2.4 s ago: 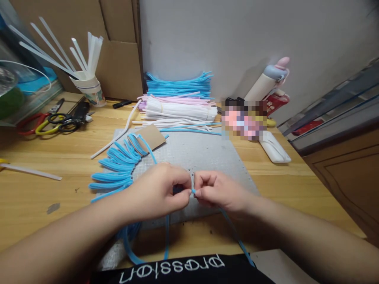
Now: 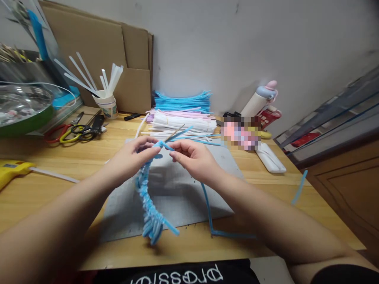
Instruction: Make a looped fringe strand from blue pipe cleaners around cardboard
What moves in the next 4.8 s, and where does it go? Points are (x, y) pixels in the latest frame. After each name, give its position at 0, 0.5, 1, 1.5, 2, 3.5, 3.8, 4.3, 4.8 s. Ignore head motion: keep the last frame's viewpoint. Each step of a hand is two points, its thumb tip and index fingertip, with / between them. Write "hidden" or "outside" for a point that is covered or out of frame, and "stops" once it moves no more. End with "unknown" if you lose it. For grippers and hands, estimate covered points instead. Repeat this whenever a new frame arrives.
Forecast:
blue looped pipe cleaner fringe: (146, 193) (116, 187) (126, 188) (140, 186) (153, 191) (153, 196) (146, 198) (143, 201) (141, 200)
small brown cardboard rectangle: (172, 135) (182, 138) (183, 147) (188, 153) (188, 161) (190, 189) (184, 189) (179, 189) (177, 192)
left hand: (162, 147)/(161, 144) (158, 141)/(172, 155) (159, 148)/(171, 167) (147, 164)/(164, 167) (172, 165)/(167, 152) (173, 191)/(185, 180) (174, 192)/(182, 165) (174, 191)/(177, 169) (171, 186)/(168, 174)
right hand: (170, 153)/(165, 152) (181, 156)/(174, 153) (180, 168)/(181, 168) (189, 168)/(197, 172) (185, 174)/(191, 178) unknown

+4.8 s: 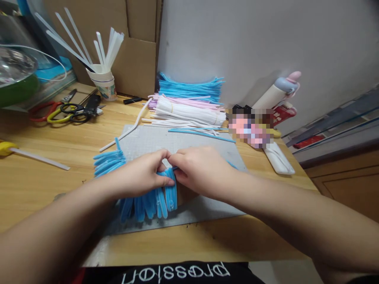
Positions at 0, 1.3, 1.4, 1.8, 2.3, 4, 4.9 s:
blue looped pipe cleaner fringe: (140, 202) (141, 185) (141, 184) (142, 186) (143, 181) (141, 203) (135, 204)
small brown cardboard rectangle: (186, 195) (187, 151) (187, 150) (187, 152) (187, 152) (195, 210) (185, 202)
left hand: (174, 182)/(171, 169) (175, 156)/(162, 149) (175, 154)/(161, 147) (175, 155)/(162, 148) (169, 151)/(166, 146) (178, 188)/(176, 196) (176, 183)/(162, 191)
right hand: (176, 170)/(175, 168) (189, 175)/(189, 179) (188, 175)/(190, 179) (186, 174)/(189, 180) (187, 172)/(192, 181) (181, 207)/(181, 196) (180, 183)/(178, 182)

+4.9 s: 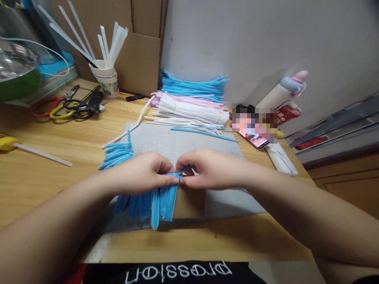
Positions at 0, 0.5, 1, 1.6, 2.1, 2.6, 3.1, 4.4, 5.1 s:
blue looped pipe cleaner fringe: (139, 202) (139, 202) (129, 177) (121, 170) (121, 170) (121, 171) (143, 211) (142, 195) (144, 195)
small brown cardboard rectangle: (188, 200) (189, 200) (185, 177) (185, 178) (185, 179) (186, 174) (198, 220) (191, 184) (193, 183)
left hand: (179, 182)/(165, 189) (180, 180)/(165, 187) (179, 165)/(174, 171) (178, 167)/(168, 172) (178, 167)/(170, 169) (179, 169)/(172, 173) (183, 192)/(177, 199) (184, 170)/(172, 178) (183, 174)/(171, 181)
right hand: (183, 181)/(182, 180) (185, 172)/(186, 175) (183, 163)/(183, 168) (180, 163)/(185, 163) (180, 165)/(182, 159) (190, 164)/(183, 166) (195, 183)/(185, 195) (192, 169)/(188, 170) (194, 168)/(189, 171)

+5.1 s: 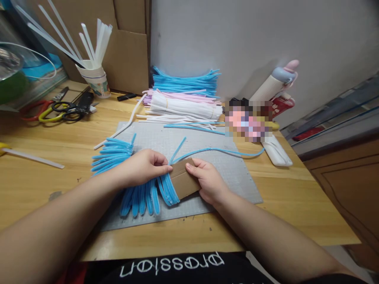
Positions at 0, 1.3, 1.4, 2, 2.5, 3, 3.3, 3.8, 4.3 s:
blue looped pipe cleaner fringe: (135, 193) (139, 179) (139, 179) (136, 187) (137, 179) (135, 194) (134, 190) stops
small brown cardboard rectangle: (184, 178) (175, 146) (176, 147) (180, 165) (175, 146) (184, 179) stops
left hand: (174, 170)/(163, 178) (169, 147)/(161, 156) (169, 147)/(161, 157) (173, 157)/(161, 167) (164, 144)/(157, 154) (173, 175)/(162, 176) (171, 169)/(170, 171) (171, 167)/(165, 173) (171, 168)/(164, 173)
right hand: (184, 163)/(181, 167) (181, 167)/(185, 167) (182, 167)/(185, 168) (189, 155)/(185, 164) (185, 164)/(196, 156) (185, 170)/(178, 168) stops

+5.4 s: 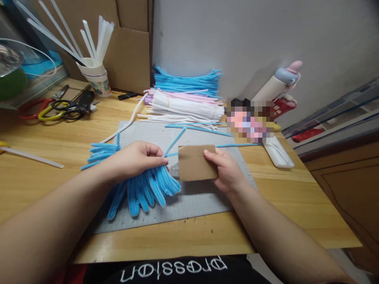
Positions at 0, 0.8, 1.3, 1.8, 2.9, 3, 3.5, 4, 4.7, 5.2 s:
blue looped pipe cleaner fringe: (135, 188) (139, 188) (147, 192) (144, 193) (156, 193) (156, 194) (154, 197) (155, 196) (153, 197) (154, 199)
small brown cardboard rectangle: (197, 163) (187, 140) stops
left hand: (172, 162)/(161, 167) (174, 158)/(167, 165) (182, 162)/(176, 165) (173, 173)/(168, 176) (180, 175)/(179, 178) (179, 176)/(178, 177) (179, 175)/(177, 176) (179, 173)/(177, 178) (180, 175)/(176, 176) (182, 177)/(179, 180)
right hand: (203, 152)/(200, 151) (178, 183)/(177, 170) (172, 191)/(171, 177) (173, 186)/(169, 185) (183, 176)/(185, 170) (181, 177)/(184, 171) (182, 174)/(184, 171) (181, 177)/(183, 173) (181, 172)/(182, 175) (181, 182)/(183, 174)

